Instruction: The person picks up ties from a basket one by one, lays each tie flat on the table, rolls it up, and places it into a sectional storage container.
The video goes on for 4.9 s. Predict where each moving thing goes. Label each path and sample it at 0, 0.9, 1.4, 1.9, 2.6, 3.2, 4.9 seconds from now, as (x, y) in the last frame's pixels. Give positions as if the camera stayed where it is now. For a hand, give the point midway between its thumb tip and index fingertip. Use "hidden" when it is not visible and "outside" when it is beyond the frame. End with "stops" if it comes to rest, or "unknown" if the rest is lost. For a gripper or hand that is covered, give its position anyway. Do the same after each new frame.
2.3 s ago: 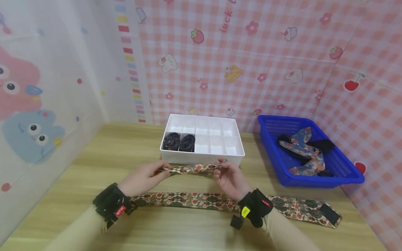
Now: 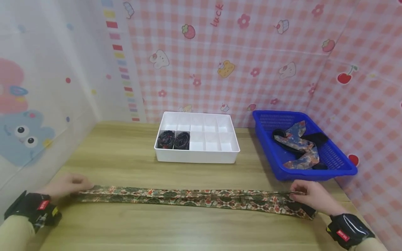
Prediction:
green, red and cream floral tie: (195, 197) (201, 198) (206, 199) (199, 198) (185, 194) (205, 198) (203, 195)
left hand: (94, 184) (162, 166) (229, 176) (183, 165) (233, 196) (158, 187) (110, 179)
right hand: (285, 192) (271, 188) (223, 178) (247, 195) (243, 195) (290, 203) (264, 191)

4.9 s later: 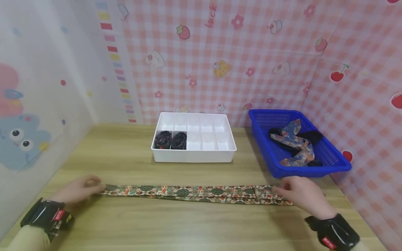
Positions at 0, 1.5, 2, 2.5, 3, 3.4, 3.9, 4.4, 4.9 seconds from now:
green, red and cream floral tie: (201, 194) (232, 192) (233, 192) (239, 192) (236, 191) (237, 190) (248, 190) (238, 190) (240, 188)
left hand: (107, 180) (129, 187) (137, 176) (156, 186) (148, 191) (154, 181) (173, 187) (163, 189) (176, 184)
right hand: (261, 189) (147, 185) (149, 183) (158, 184) (162, 187) (162, 182) (179, 185) stops

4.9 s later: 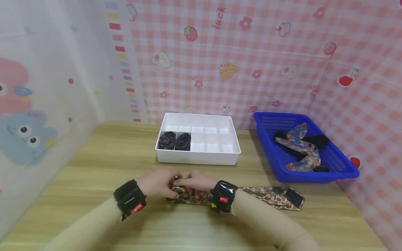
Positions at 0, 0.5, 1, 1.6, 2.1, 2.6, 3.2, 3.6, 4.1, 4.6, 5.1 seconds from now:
green, red and cream floral tie: (244, 192) (205, 199) (193, 199) (207, 199) (202, 201) (197, 200) (193, 195) (192, 193) (196, 191) (207, 195) (196, 189)
left hand: (179, 185) (176, 191) (178, 178) (188, 188) (190, 193) (185, 191) (193, 187) (188, 189) (197, 179) (203, 189) (191, 179)
right hand: (182, 185) (188, 186) (178, 183) (201, 189) (196, 189) (192, 190) (196, 190) (200, 192) (201, 185) (214, 194) (203, 184)

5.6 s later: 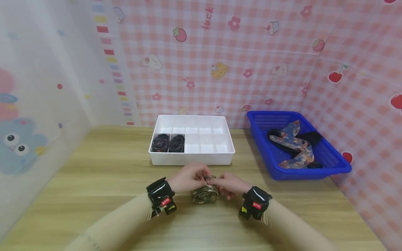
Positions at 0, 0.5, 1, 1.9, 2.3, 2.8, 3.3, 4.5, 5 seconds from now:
green, red and cream floral tie: (205, 192) (210, 191) (212, 194) (202, 193) (198, 193) (192, 191) (194, 138) (191, 145) (189, 144)
left hand: (207, 178) (211, 181) (206, 193) (198, 190) (200, 191) (195, 188) (195, 131) (195, 139) (181, 167)
right hand: (211, 184) (212, 181) (208, 194) (209, 196) (204, 194) (205, 186) (212, 181) (286, 139) unknown

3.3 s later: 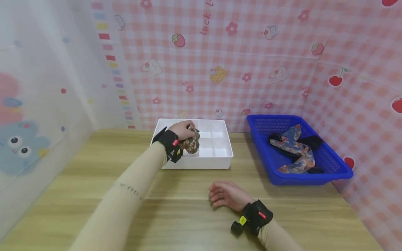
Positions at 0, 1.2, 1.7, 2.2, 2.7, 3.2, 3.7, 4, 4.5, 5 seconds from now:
blue and orange patterned tie: (298, 150) (290, 145) (288, 147) (285, 149) (250, 140) (238, 156) (202, 170) (182, 198) (180, 218) (190, 174)
left hand: (193, 134) (194, 142) (178, 170) (179, 171) (216, 131) (221, 147) (141, 192) (97, 197) (81, 193) (94, 160)
right hand: (209, 185) (285, 143) unknown

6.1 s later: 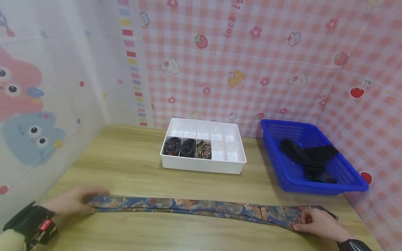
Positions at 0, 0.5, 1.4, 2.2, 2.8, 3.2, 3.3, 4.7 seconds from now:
blue and orange patterned tie: (204, 208) (206, 208) (209, 205) (213, 206) (236, 208) (238, 209) (238, 208) (246, 208)
left hand: (107, 198) (108, 196) (116, 185) (120, 188) (143, 178) (146, 186) (141, 192) (159, 196)
right hand: (295, 219) (293, 221) (306, 209) unknown

